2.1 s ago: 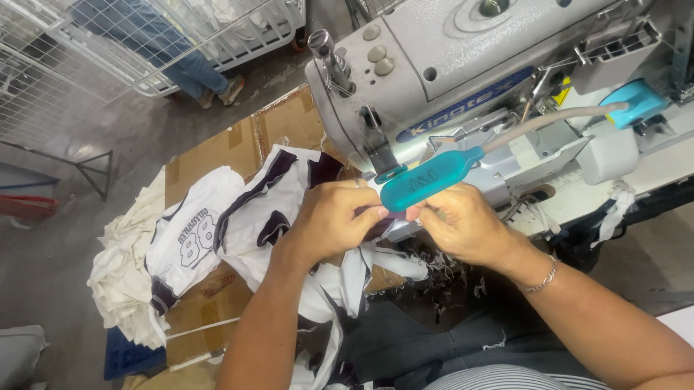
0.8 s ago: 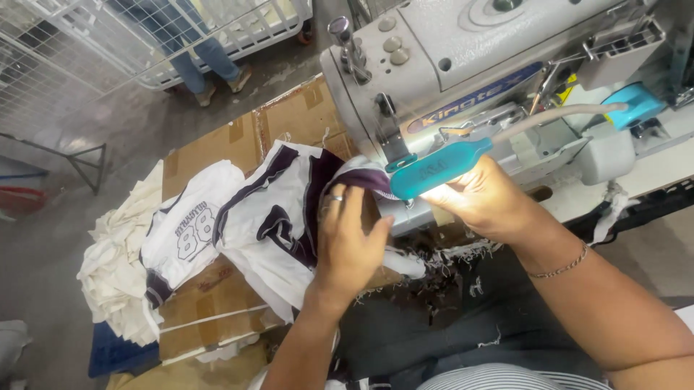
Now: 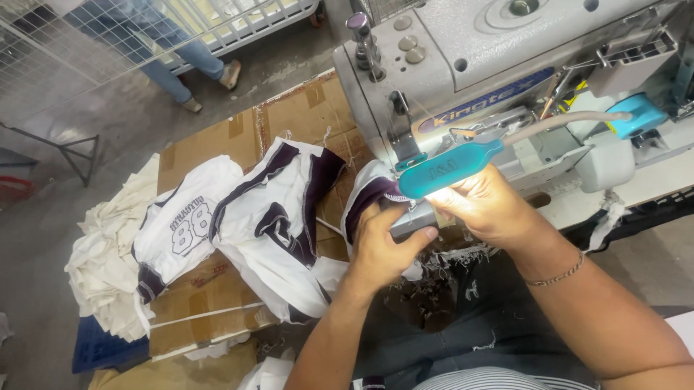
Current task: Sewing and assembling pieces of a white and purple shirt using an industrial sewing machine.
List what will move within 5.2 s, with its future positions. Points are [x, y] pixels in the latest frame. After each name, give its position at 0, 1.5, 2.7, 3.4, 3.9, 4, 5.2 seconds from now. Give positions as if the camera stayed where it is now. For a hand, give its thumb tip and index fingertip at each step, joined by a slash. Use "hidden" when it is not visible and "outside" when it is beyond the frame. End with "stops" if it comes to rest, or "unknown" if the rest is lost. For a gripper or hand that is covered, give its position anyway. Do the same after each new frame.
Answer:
white and purple long-sleeved shirt: [276, 222] [279, 211] [278, 209] [276, 211] [270, 214] [256, 217] [271, 212]
left hand: [433, 233]/[414, 212] [411, 225]/[385, 220] [406, 236]/[393, 228] [391, 217]/[395, 203] [407, 241]/[401, 239] [411, 249]/[412, 242] [375, 218]/[384, 212]
right hand: [419, 185]/[411, 196] [406, 252]/[423, 255] [410, 251]/[415, 250] [411, 245]/[419, 247] [409, 244]/[414, 245] [410, 255]/[403, 245] [403, 256]/[417, 255]

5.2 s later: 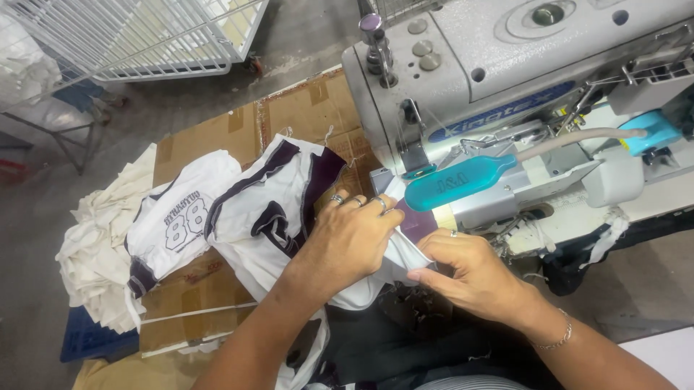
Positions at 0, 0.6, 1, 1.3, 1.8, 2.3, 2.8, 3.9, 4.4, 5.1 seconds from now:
left hand: [380, 230]/[390, 224] [420, 257]/[406, 254] [398, 249]/[406, 224] [389, 220]/[395, 210] [406, 252]/[412, 224] [397, 240]/[398, 232] [403, 255]/[407, 225] [407, 252]/[401, 224] [401, 259]/[397, 217] [401, 244]/[395, 208]
right hand: [408, 273]/[424, 272] [414, 266]/[417, 271] [414, 274]/[427, 278] [411, 253]/[421, 259] [411, 272]/[428, 277] [413, 253]/[410, 255] [426, 256]/[426, 255] [431, 237]/[427, 234] [434, 236]/[428, 234] [423, 225]/[417, 226]

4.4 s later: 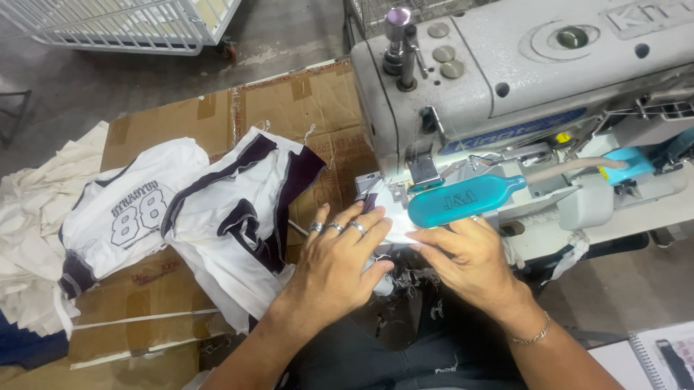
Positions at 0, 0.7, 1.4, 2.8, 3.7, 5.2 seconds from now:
white and purple long-sleeved shirt: [241, 220] [242, 225] [231, 227] [271, 241] [276, 253] [266, 248]
left hand: [391, 267]/[390, 223] [393, 251]/[387, 213] [391, 252]/[386, 213] [392, 321]/[405, 316] [422, 334]/[414, 334] [417, 340]/[406, 341]
right hand: [423, 244]/[418, 242] [416, 233]/[410, 233] [411, 228]/[408, 224] [424, 307]/[409, 277] [427, 338]/[418, 302] [423, 348]/[414, 306]

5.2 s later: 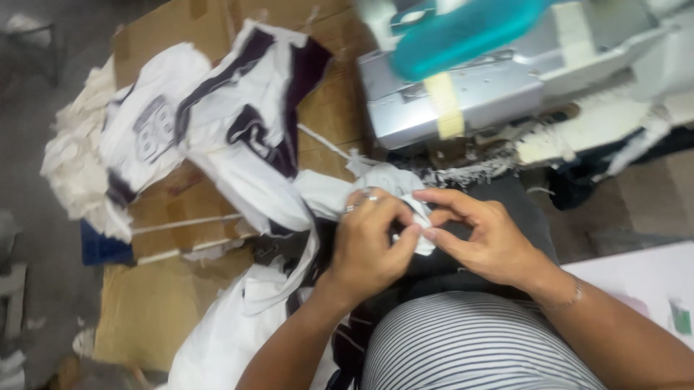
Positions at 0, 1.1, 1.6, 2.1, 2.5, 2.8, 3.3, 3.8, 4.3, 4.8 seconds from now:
white and purple long-sleeved shirt: [249, 135] [234, 163] [209, 189] [173, 184] [79, 273] [71, 312] [200, 211] [215, 203] [219, 211] [220, 214]
left hand: [419, 224]/[407, 225] [204, 192]/[202, 190] [79, 209]/[81, 189] [138, 237]/[115, 185] outside outside [306, 140]/[268, 112] [332, 173]/[321, 156] [422, 235]/[397, 217] [420, 239]/[390, 221]
right hand: [427, 233]/[418, 191] [485, 222]/[471, 206] [413, 269]/[395, 262] [320, 287]/[298, 213] [271, 273]/[239, 272] [236, 363]/[254, 340] [412, 182]/[414, 178] [430, 209]/[425, 183] [405, 225]/[405, 188] [395, 227]/[395, 188]

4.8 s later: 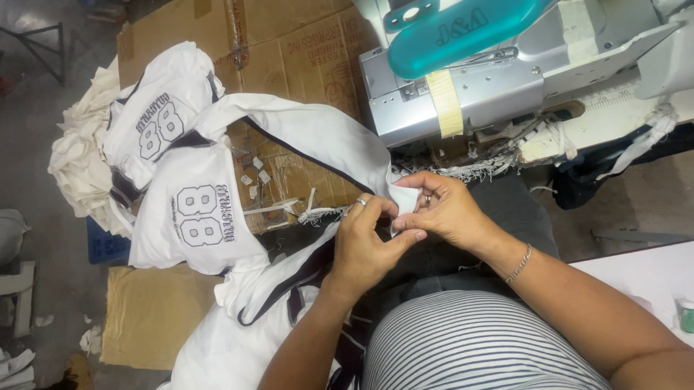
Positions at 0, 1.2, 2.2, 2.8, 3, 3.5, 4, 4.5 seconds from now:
white and purple long-sleeved shirt: [222, 211] [211, 215] [232, 245] [230, 243] [229, 243] [226, 246] [207, 237] [191, 234]
left hand: [423, 237]/[392, 219] [371, 218]/[372, 211] [393, 352]/[401, 336] [404, 336]/[400, 331] [398, 325]/[394, 335] [403, 336]/[390, 344] [414, 339]/[400, 336] [383, 319]/[384, 313]
right hand: [397, 226]/[397, 187] [398, 234]/[393, 205] [459, 331]/[433, 330] [430, 320]/[433, 321] [430, 320]/[436, 319] [428, 322]/[431, 315] [421, 334]/[436, 332] [417, 309]/[430, 311]

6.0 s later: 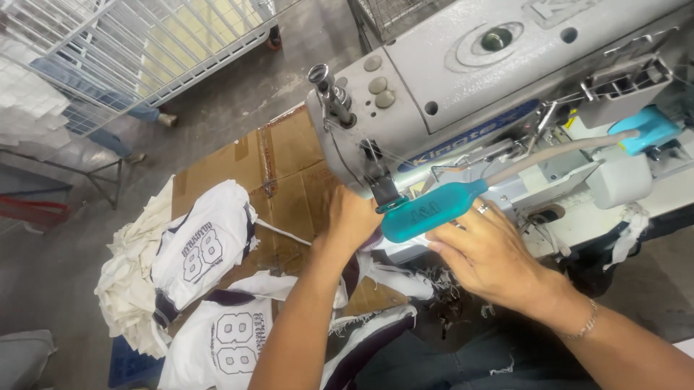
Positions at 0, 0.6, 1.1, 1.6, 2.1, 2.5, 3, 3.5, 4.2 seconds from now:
white and purple long-sleeved shirt: [255, 330] [250, 324] [227, 362] [213, 365] [224, 357] [226, 361] [237, 365] [242, 356] [233, 358]
left hand: [381, 202]/[378, 205] [393, 196]/[396, 189] [362, 223]/[350, 210] [285, 280]/[290, 256] [294, 274]/[308, 255] [323, 284]/[323, 254] [392, 230]/[406, 234] [359, 226]/[372, 242] [368, 235]/[381, 235]
right hand: [433, 244]/[431, 241] [433, 252]/[428, 251] [415, 254]/[416, 240] [416, 255]/[431, 252] [423, 235]/[433, 224] [426, 233]/[421, 230] [408, 265]/[412, 275] [404, 243]/[413, 243] [410, 257]/[393, 263]

